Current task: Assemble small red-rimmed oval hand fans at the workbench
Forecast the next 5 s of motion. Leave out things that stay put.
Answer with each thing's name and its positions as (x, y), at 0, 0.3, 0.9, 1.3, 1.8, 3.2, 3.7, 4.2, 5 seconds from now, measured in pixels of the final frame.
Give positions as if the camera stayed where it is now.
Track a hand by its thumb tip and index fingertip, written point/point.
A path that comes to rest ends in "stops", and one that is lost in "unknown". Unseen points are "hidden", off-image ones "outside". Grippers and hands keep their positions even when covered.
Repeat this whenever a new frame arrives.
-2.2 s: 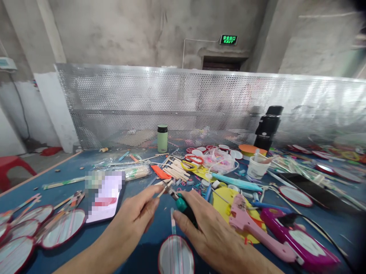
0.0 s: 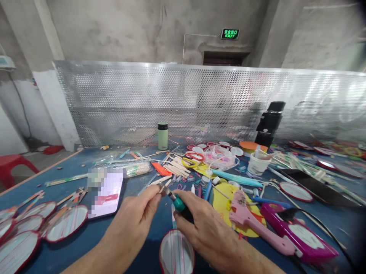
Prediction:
green-handled cutting pliers: (180, 205) (179, 207) (178, 208) (182, 205) (182, 208) (172, 205) stops
thin wooden stick: (160, 191) (161, 193) (161, 196) (159, 188) (165, 206) (108, 228) stops
left hand: (161, 197)/(160, 209) (161, 197)/(159, 210) (162, 198)/(161, 209) (160, 193)/(161, 202) (160, 208)/(166, 212) (154, 207)/(161, 202) (155, 210)/(162, 203) (153, 208)/(162, 202) (151, 209)/(156, 210)
right hand: (179, 213)/(172, 205) (178, 214)/(177, 216) (177, 213)/(179, 217) (180, 212)/(179, 210) (177, 219)/(179, 212) unknown

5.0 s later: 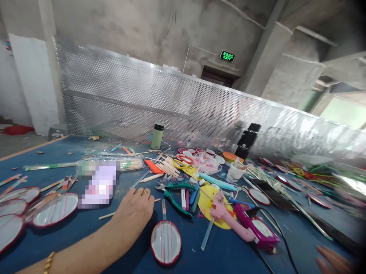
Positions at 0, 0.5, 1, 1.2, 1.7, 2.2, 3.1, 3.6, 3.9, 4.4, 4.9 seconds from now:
green-handled cutting pliers: (174, 195) (174, 195) (174, 195) (174, 195) (178, 192) (195, 175) (173, 189) (175, 190) (175, 191) (175, 192) (178, 193)
thin wooden stick: (116, 213) (116, 213) (116, 213) (116, 213) (157, 188) (149, 179) (156, 176) (156, 178) (156, 179) (155, 180) (157, 185)
left hand: (148, 202)/(151, 205) (147, 203)/(151, 204) (147, 204)/(152, 204) (145, 201)/(149, 204) (152, 189)/(157, 191) (144, 183)/(147, 187) (149, 182)/(156, 176) (152, 181)/(157, 184) (151, 183)/(156, 187) (151, 183)/(154, 190) (153, 188)/(155, 195)

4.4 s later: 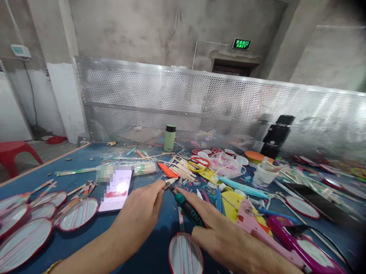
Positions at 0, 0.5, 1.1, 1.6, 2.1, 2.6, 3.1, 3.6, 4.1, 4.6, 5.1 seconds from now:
green-handled cutting pliers: (186, 207) (188, 207) (189, 205) (203, 213) (200, 215) (199, 211) (223, 191) (218, 187) (193, 169) (197, 179) (197, 179)
thin wooden stick: (165, 187) (168, 192) (170, 194) (178, 192) (171, 185) (165, 179) (160, 174) (153, 188) (167, 176) stops
left hand: (161, 189)/(165, 197) (163, 195)/(166, 202) (164, 193)/(167, 202) (171, 192)/(172, 200) (171, 195)/(172, 206) (168, 195)/(167, 205) (158, 172)/(163, 171) (162, 170)/(163, 174) (164, 187)/(166, 188) (160, 185)/(165, 186) (161, 179)/(164, 181)
right hand: (197, 231)/(174, 187) (187, 221)/(178, 209) (190, 222)/(188, 223) (192, 218)/(193, 220) (194, 220)/(195, 226) (195, 220)/(196, 224) (217, 196)/(217, 197) (210, 177)/(209, 185) (189, 172)/(194, 171) (181, 174)/(190, 170) (183, 183)/(178, 182)

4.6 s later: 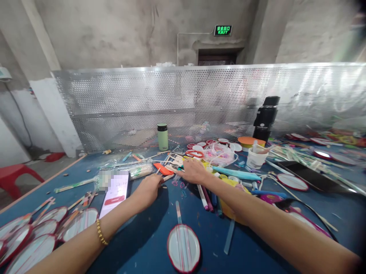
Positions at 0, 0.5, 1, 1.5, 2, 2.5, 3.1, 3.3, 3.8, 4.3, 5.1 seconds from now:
thin wooden stick: (161, 167) (161, 167) (161, 167) (161, 167) (161, 167) (161, 167) (161, 167) (161, 167) (161, 167) (154, 182) (167, 196)
tiny cut piece of wooden stick: hidden hidden hidden (170, 203) (170, 200) (174, 197) (174, 197) (174, 197) hidden hidden hidden
left hand: (157, 185)/(162, 185) (157, 179)/(161, 181) (164, 186)/(165, 190) (169, 206)/(168, 205) (166, 200)/(170, 203) (166, 199)/(170, 201) (176, 245)/(187, 218) (173, 247)/(187, 217) (174, 197)/(175, 202) (153, 170)/(153, 172) (166, 197)/(169, 205)
right hand: (176, 171)/(184, 166) (178, 179)/(173, 179) (188, 183)/(186, 187) (192, 195)/(187, 199) (194, 193)/(192, 200) (198, 191)/(195, 195) (198, 194)/(196, 198) (198, 196)/(199, 203) (200, 192)/(205, 201) (202, 177)/(201, 184) (188, 174)/(187, 165)

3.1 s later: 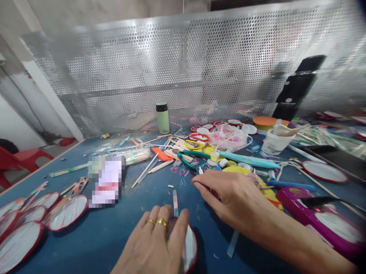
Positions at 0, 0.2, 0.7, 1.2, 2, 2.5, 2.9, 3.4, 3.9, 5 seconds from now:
green-handled cutting pliers: (192, 160) (192, 160) (192, 160) (192, 160) (183, 156) (199, 170) (185, 177) (182, 182) (182, 185) (181, 186)
thin wooden stick: (150, 164) (150, 164) (150, 164) (146, 169) (156, 190) (142, 172) (137, 169) (139, 174) stops
left hand: (170, 239)/(185, 210) (168, 240)/(185, 209) (172, 185)/(173, 190) (149, 155)/(150, 157) (160, 187)/(165, 195) (148, 177)/(158, 177) (143, 175)/(153, 164) (146, 180)/(159, 169) stops
right hand: (198, 186)/(196, 189) (199, 188)/(200, 196) (202, 183)/(208, 194) (206, 164)/(205, 172) (190, 159)/(189, 149) (211, 178)/(196, 174) (195, 196)/(173, 164) (191, 202)/(173, 169) (190, 204)/(171, 192) (187, 204)/(168, 187)

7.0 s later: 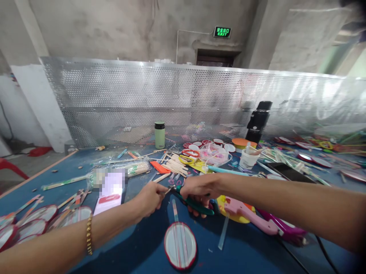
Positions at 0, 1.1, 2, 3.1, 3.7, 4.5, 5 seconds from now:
green-handled cutting pliers: (192, 201) (203, 183) (192, 158) (198, 164) stops
thin wooden stick: (166, 193) (150, 171) hidden hidden hidden hidden hidden
left hand: (166, 196)/(173, 201) (148, 173)/(151, 178) (159, 177)/(160, 176) (175, 176)/(183, 173) (177, 172)/(181, 176) (164, 197)/(168, 200) (166, 218)/(166, 218)
right hand: (187, 202)/(188, 209) (199, 188)/(197, 188) (186, 164)/(191, 158) (196, 175)/(196, 173) (195, 172)/(189, 172) (184, 186)/(183, 188) (180, 197)/(181, 196)

